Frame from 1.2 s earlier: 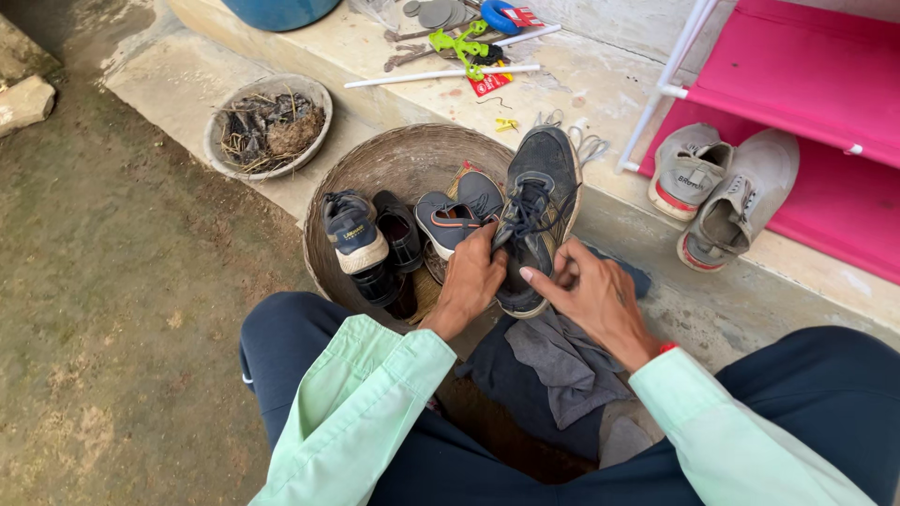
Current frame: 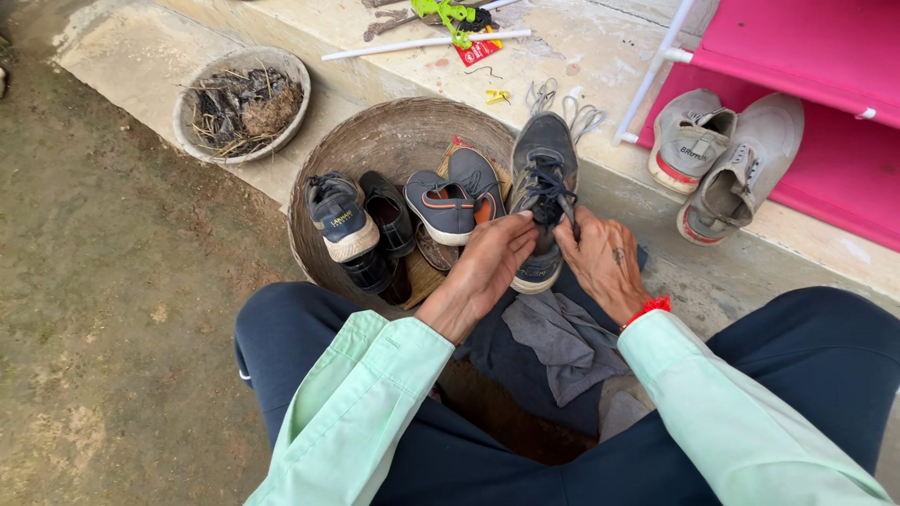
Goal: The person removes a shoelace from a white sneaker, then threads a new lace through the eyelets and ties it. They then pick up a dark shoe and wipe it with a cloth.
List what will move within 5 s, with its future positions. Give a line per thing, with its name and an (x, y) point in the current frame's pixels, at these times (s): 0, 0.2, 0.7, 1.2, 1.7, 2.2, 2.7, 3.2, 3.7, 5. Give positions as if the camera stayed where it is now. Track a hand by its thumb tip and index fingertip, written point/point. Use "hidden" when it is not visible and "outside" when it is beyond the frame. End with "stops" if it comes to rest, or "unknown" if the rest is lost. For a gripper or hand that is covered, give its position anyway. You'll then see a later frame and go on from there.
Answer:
dark navy lace-up sneaker: (543, 194) (540, 187) (513, 191) (532, 174) (567, 206) (518, 241) (513, 176) (509, 187) (474, 185) (513, 234)
light grey cloth: (562, 342) (562, 342) (562, 342) (534, 314) (518, 210) (536, 210) (495, 295) (527, 204) (528, 226) (527, 219)
left hand: (523, 212)/(538, 215) (523, 212)/(480, 189) (480, 225)/(482, 199) (486, 218)/(484, 191) (489, 232)/(492, 217) (480, 235)/(485, 223) (462, 197)/(464, 181) (479, 211)/(470, 189) (446, 214)/(440, 199) (489, 230)/(498, 226)
right hand: (559, 218)/(578, 233) (563, 216)/(576, 230) (548, 303)/(553, 278) (555, 301)/(562, 277) (543, 259)/(531, 208) (575, 240)/(564, 188) (512, 316)/(509, 256) (546, 243)/(565, 182) (552, 230)/(579, 177) (613, 175)/(606, 138)

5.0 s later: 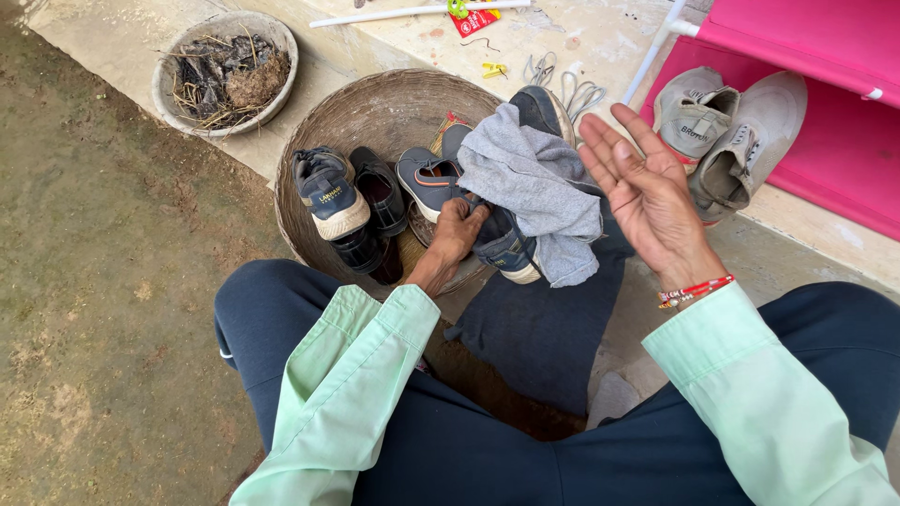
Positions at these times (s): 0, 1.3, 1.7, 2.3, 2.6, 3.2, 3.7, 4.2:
dark navy lace-up sneaker: (512, 211) (509, 147) (496, 132) (565, 168) (572, 169) (559, 167) (492, 168) (533, 173)
light grey cloth: (532, 190) (545, 202) (561, 201) (656, 176) (667, 184) (647, 179) (647, 143) (479, 208)
left hand: (489, 206)/(497, 202) (479, 186)/(472, 165) (460, 181)/(451, 146) (504, 199)/(527, 161) (515, 209)/(507, 166) (525, 179)/(514, 184) (506, 191)/(508, 182) (500, 214)/(501, 203)
right hand: (619, 148)/(613, 110) (541, 198)/(570, 155) (566, 182)/(606, 151) (619, 170)/(630, 161) (642, 162)/(636, 162) (615, 168)/(628, 160) (624, 151)/(704, 118) (493, 241)/(463, 178)

